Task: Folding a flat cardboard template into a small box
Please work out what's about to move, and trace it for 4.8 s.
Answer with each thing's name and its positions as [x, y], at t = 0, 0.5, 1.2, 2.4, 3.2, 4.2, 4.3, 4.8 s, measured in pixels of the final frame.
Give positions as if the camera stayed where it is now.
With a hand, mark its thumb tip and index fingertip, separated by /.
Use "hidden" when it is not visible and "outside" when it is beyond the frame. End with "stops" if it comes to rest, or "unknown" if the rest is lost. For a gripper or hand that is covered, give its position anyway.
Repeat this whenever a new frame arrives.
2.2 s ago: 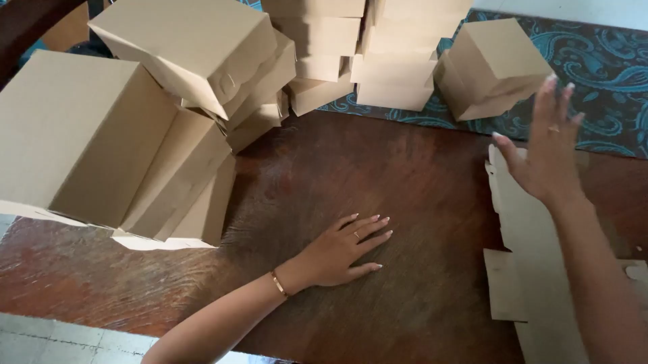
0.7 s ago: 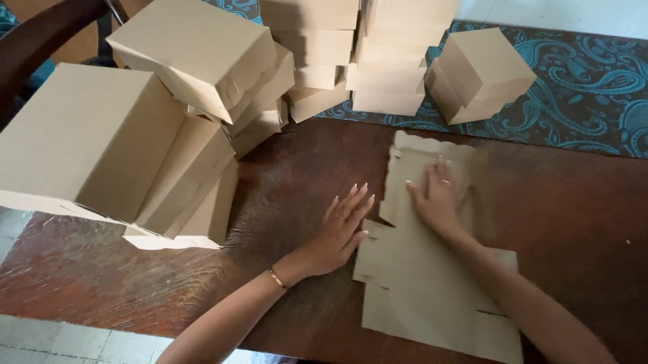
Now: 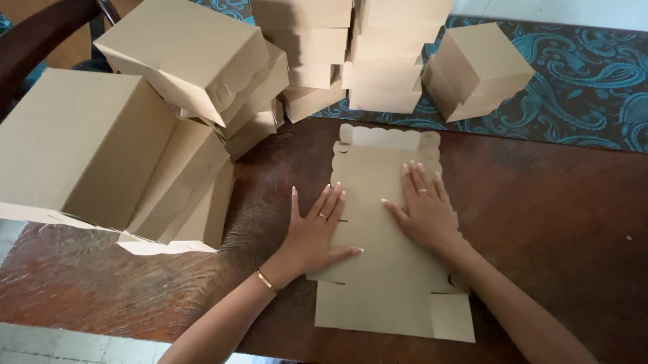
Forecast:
brown cardboard box template: [388, 235] [389, 234] [389, 228] [384, 214] [391, 207] [395, 207] [400, 201] [401, 211]
left hand: [360, 251]/[346, 197] [362, 248]/[347, 196] [361, 242]/[344, 193] [372, 316]/[375, 249] [350, 247]/[350, 236] [367, 278]/[360, 239] [356, 267]/[353, 232] [328, 213]/[341, 207]
right hand: [384, 201]/[401, 170] [401, 214]/[411, 188] [407, 229]/[414, 190] [376, 325]/[374, 257] [396, 259]/[412, 237] [451, 269]/[412, 237] [450, 262]/[420, 238] [465, 239]/[449, 222]

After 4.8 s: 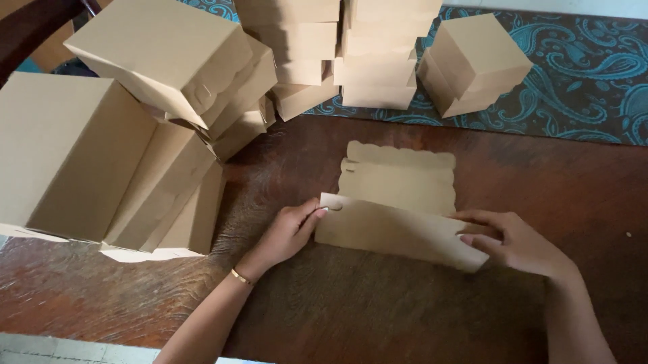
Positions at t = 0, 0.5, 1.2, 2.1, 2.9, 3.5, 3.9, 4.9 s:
brown cardboard box template: [397, 210] [394, 211] [384, 201] [384, 198] [388, 223] [390, 252] [390, 229] [381, 263]
left hand: [323, 212]/[336, 206] [342, 235]/[337, 188] [345, 237]/[338, 212] [329, 224]/[318, 184] [316, 203]/[329, 195] [335, 233]/[312, 227] [325, 213]/[325, 212] [326, 215]/[332, 188]
right hand: [463, 237]/[447, 220] [439, 215]/[447, 203] [435, 262]/[421, 209] [435, 242]/[447, 171] [505, 188]/[452, 194] [439, 221]/[450, 230] [455, 208]/[465, 218] [435, 220]/[431, 204]

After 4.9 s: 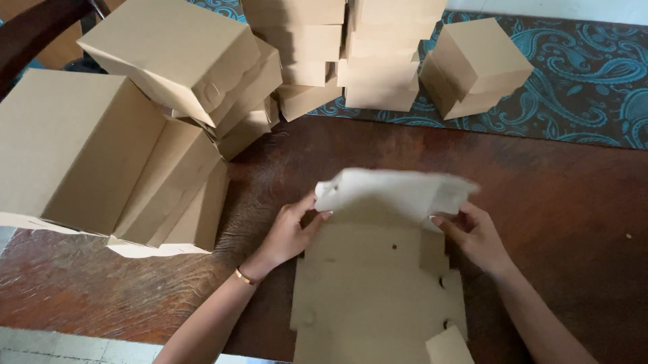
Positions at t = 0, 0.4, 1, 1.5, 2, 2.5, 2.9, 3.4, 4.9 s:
brown cardboard box template: [383, 263] [380, 265] [377, 279] [371, 272] [368, 270] [368, 269] [368, 269] [368, 269] [380, 284]
left hand: [328, 215]/[334, 188] [317, 212]/[327, 205] [317, 217]/[332, 215] [322, 251]/[335, 216] [315, 239]/[335, 215] [319, 237]/[334, 215] [316, 237]/[335, 214] [319, 237]/[335, 214] [348, 248]/[358, 227]
right hand: [436, 222]/[432, 205] [432, 222]/[423, 208] [431, 223]/[416, 219] [440, 236]/[411, 212] [437, 226]/[413, 212] [439, 224]/[412, 212] [439, 225]/[412, 212] [438, 223]/[411, 211] [431, 230]/[419, 221]

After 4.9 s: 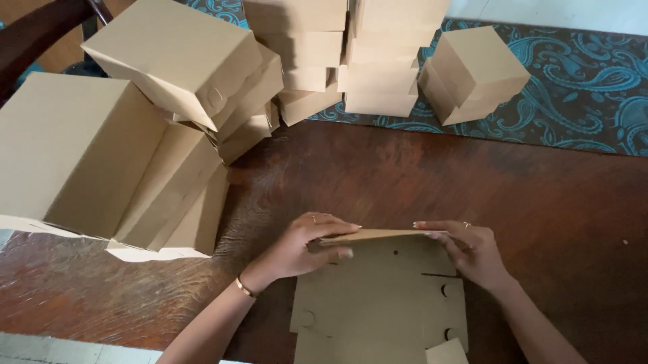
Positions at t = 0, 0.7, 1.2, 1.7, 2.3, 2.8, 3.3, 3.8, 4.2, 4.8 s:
brown cardboard box template: [381, 288] [371, 275] [362, 271] [358, 253] [378, 232] [384, 211] [380, 192] stops
left hand: [349, 252]/[359, 232] [340, 221]/[327, 174] [323, 218]/[314, 178] [338, 229]/[314, 175] [340, 225]/[318, 176] [339, 312]/[357, 229] [341, 273]/[349, 225] [342, 254]/[322, 216] [343, 249]/[304, 214] [363, 277]/[362, 228]
right hand: [431, 235]/[419, 225] [422, 229]/[449, 188] [428, 234]/[439, 213] [483, 190]/[472, 175] [430, 218]/[437, 212] [436, 219]/[435, 194] [404, 272]/[399, 223] [426, 242]/[450, 217] [410, 247]/[416, 237] [393, 256]/[391, 230]

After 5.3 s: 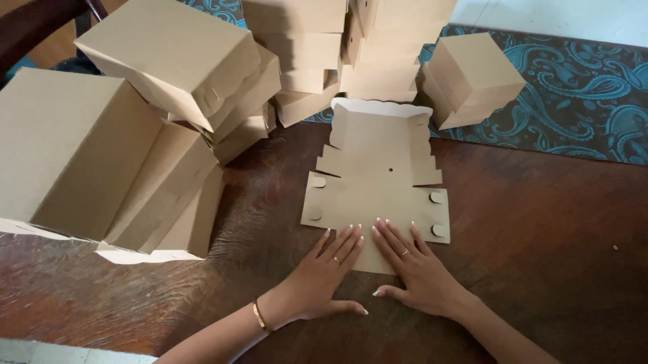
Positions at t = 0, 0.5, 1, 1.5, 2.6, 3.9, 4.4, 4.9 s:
brown cardboard box template: [377, 192] [376, 191] [376, 192] [376, 190] [375, 210] [375, 214] [369, 224] [370, 228]
left hand: [367, 314]/[364, 240] [337, 258]/[360, 246] [348, 260]/[331, 206] [343, 259]/[361, 215] [343, 258]/[321, 191] [350, 252]/[346, 210] [349, 258]/[350, 214] [349, 262]/[353, 220]
right hand: [371, 293]/[372, 233] [396, 253]/[379, 231] [391, 257]/[407, 210] [390, 255]/[390, 215] [381, 266]/[419, 194] [383, 272]/[386, 218] [388, 264]/[380, 229] [386, 249]/[406, 201]

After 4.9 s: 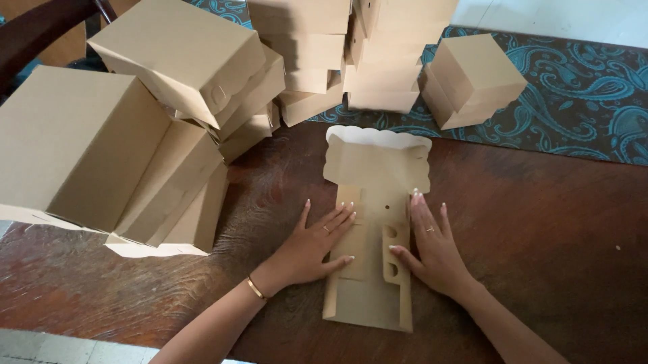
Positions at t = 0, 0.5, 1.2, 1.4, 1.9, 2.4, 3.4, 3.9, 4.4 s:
brown cardboard box template: [373, 226] [376, 233] [375, 236] [374, 246] [376, 256] stops
left hand: [352, 260]/[356, 218] [356, 273]/[359, 221] [357, 264]/[356, 225] [349, 248]/[348, 233] [367, 270]/[333, 187] [361, 273]/[350, 207] [359, 262]/[351, 210] stops
right hand: [389, 248]/[409, 200] [387, 256]/[392, 211] [389, 257]/[391, 214] [397, 243]/[395, 230] [396, 234]/[439, 188] [397, 238]/[394, 207] stops

